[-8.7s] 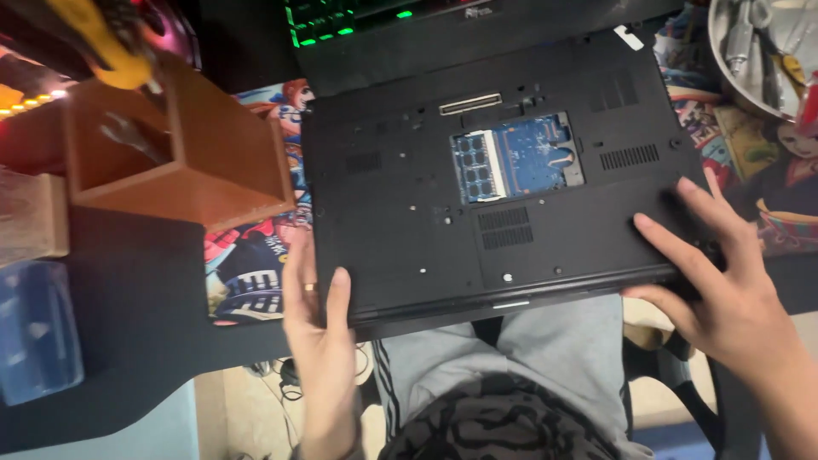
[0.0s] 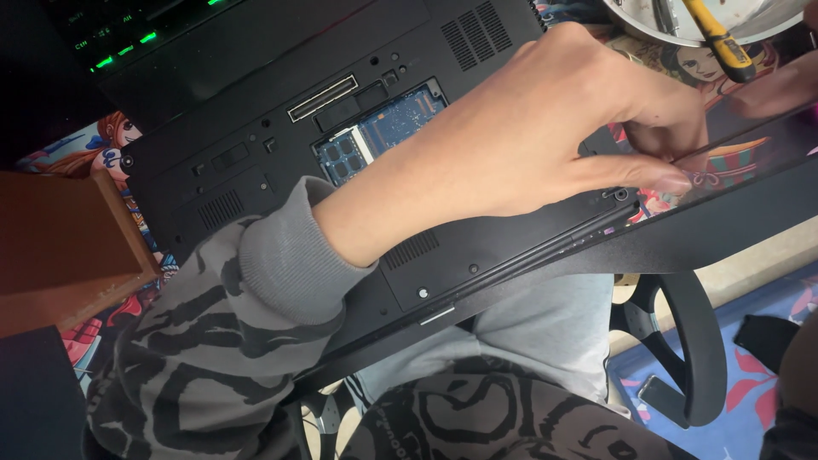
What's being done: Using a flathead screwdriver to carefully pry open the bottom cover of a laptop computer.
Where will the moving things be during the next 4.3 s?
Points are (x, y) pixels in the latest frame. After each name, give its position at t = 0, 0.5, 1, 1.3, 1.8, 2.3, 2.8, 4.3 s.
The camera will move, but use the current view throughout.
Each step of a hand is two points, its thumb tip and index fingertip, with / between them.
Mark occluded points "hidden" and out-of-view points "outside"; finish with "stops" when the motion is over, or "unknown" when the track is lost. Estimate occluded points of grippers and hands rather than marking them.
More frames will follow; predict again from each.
red-handled screwdriver: hidden hidden hidden (765, 116) (779, 112) (776, 125) (767, 140) (767, 126)
left hand: (701, 182)/(663, 172) (702, 183)/(662, 169) (703, 187)/(655, 169) (703, 192)/(657, 164) (703, 188)/(655, 172) (692, 195)/(650, 175) (688, 194)/(651, 173) (668, 200)/(630, 169)

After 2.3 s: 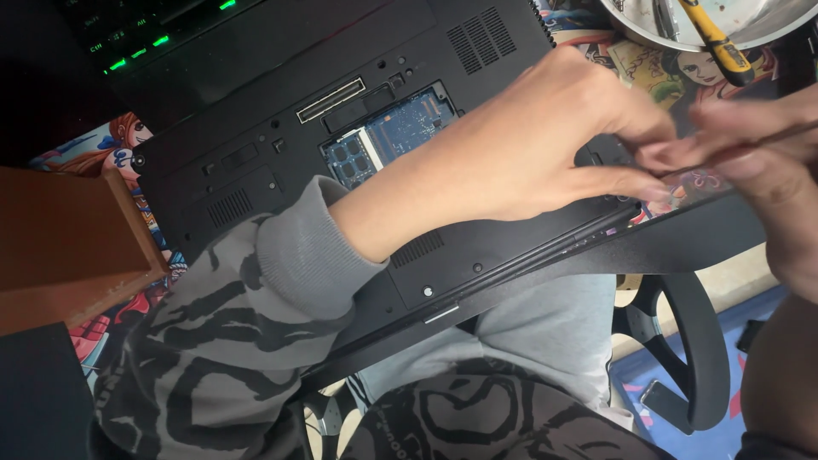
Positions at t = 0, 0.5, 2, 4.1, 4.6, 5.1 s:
red-handled screwdriver: (767, 138) (758, 153) (758, 138) (801, 124) (798, 135) (796, 140)
left hand: (682, 207)/(642, 187) (678, 206)/(644, 184) (660, 211)/(623, 180) (582, 201)/(587, 192) (601, 197)/(586, 198) (606, 196)/(586, 201)
right hand: (732, 147)/(689, 116) (721, 142)/(663, 154) (701, 159)/(661, 163) (772, 121)/(751, 110) outside/(753, 85) (809, 122)/(752, 79)

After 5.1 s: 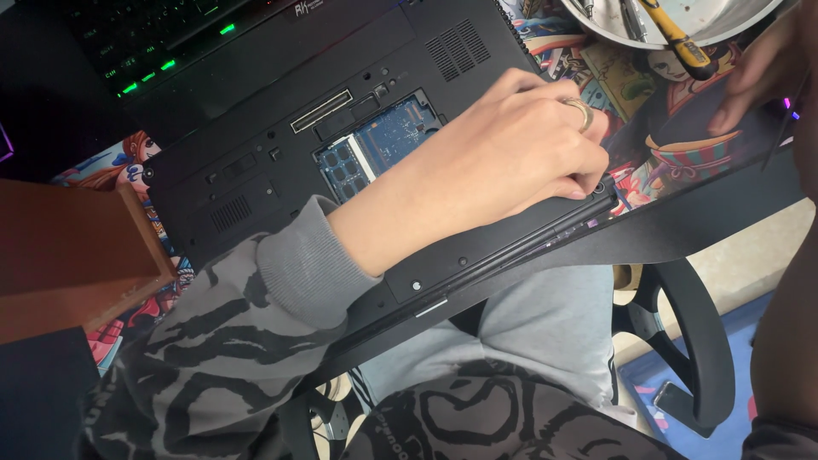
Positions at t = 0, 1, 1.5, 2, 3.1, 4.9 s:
black laptop cover panel: (476, 243) (476, 243) (476, 243) (476, 243) (476, 243) (480, 140)
red-handled screwdriver: (780, 133) (783, 135) (783, 135) (788, 136) outside outside
left hand: (587, 192)/(567, 198) (576, 147)/(588, 159) (564, 144)/(585, 151) (601, 149)/(593, 158) (566, 168)/(592, 174) (671, 50)/(669, 67)
right hand: (790, 115)/(733, 77) (797, 60)/(736, 90) (781, 75)/(734, 87) (798, 33)/(737, 92) outside (525, 151)/(533, 181)

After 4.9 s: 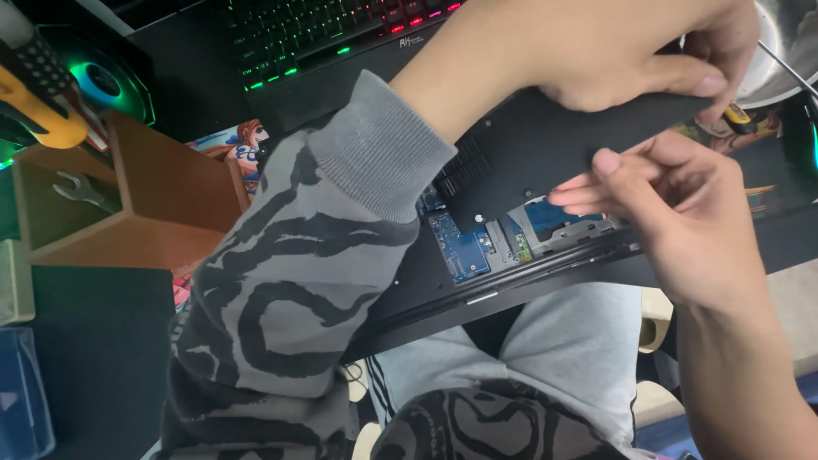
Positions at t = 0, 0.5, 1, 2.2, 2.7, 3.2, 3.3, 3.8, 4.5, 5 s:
black laptop cover panel: (562, 143) (576, 96) outside outside (678, 23) stops
yellow-handled brush: (734, 115) (734, 115) (734, 115) (734, 115) (733, 85) outside (784, 140) (592, 244) (607, 231) (580, 208)
right hand: (596, 156)/(598, 183) (610, 111)/(612, 128) (730, 8)/(736, 44) outside (716, 115)/(746, 100) outside/(807, 201) outside/(797, 215) (675, 263)/(649, 248) (659, 244)/(655, 235) (639, 207)/(624, 174)

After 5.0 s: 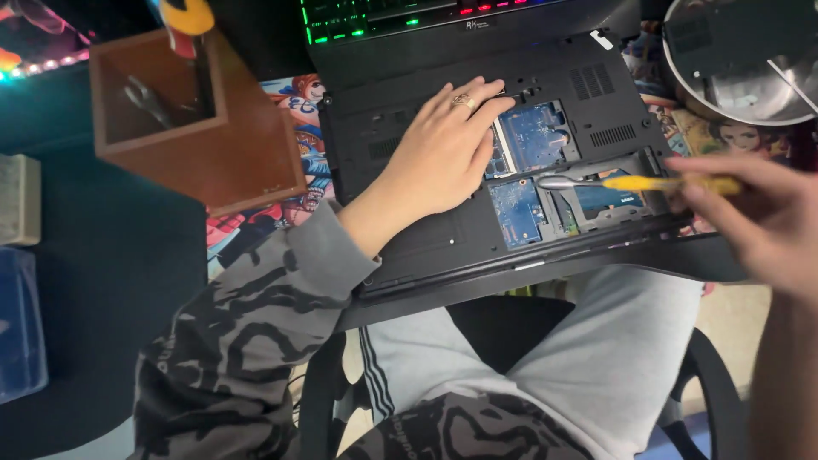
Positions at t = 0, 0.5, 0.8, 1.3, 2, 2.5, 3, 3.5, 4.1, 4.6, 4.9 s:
yellow-handled brush: (639, 183) (576, 155) (572, 154) (574, 166) (569, 154) (569, 144) (567, 143) (567, 156) (578, 161) (585, 154) (589, 143)
left hand: (488, 132)/(512, 103) (471, 128)/(513, 102) (471, 128)/(513, 100) (469, 128)/(515, 99) (467, 114)/(508, 93) (468, 105)/(497, 77) (467, 105)/(496, 76) (463, 109)/(493, 80) (463, 110)/(493, 82) (467, 105)/(497, 77) (470, 104)/(498, 77)
right hand: (689, 188)/(677, 159) (604, 154)/(583, 139) (593, 146)/(576, 133) (597, 159)/(581, 145) (591, 153)/(570, 141) (590, 144)/(572, 135) (594, 149)/(572, 136) (593, 153)/(571, 142) (602, 154)/(582, 140) (604, 144)/(587, 143) (607, 138)/(590, 137)

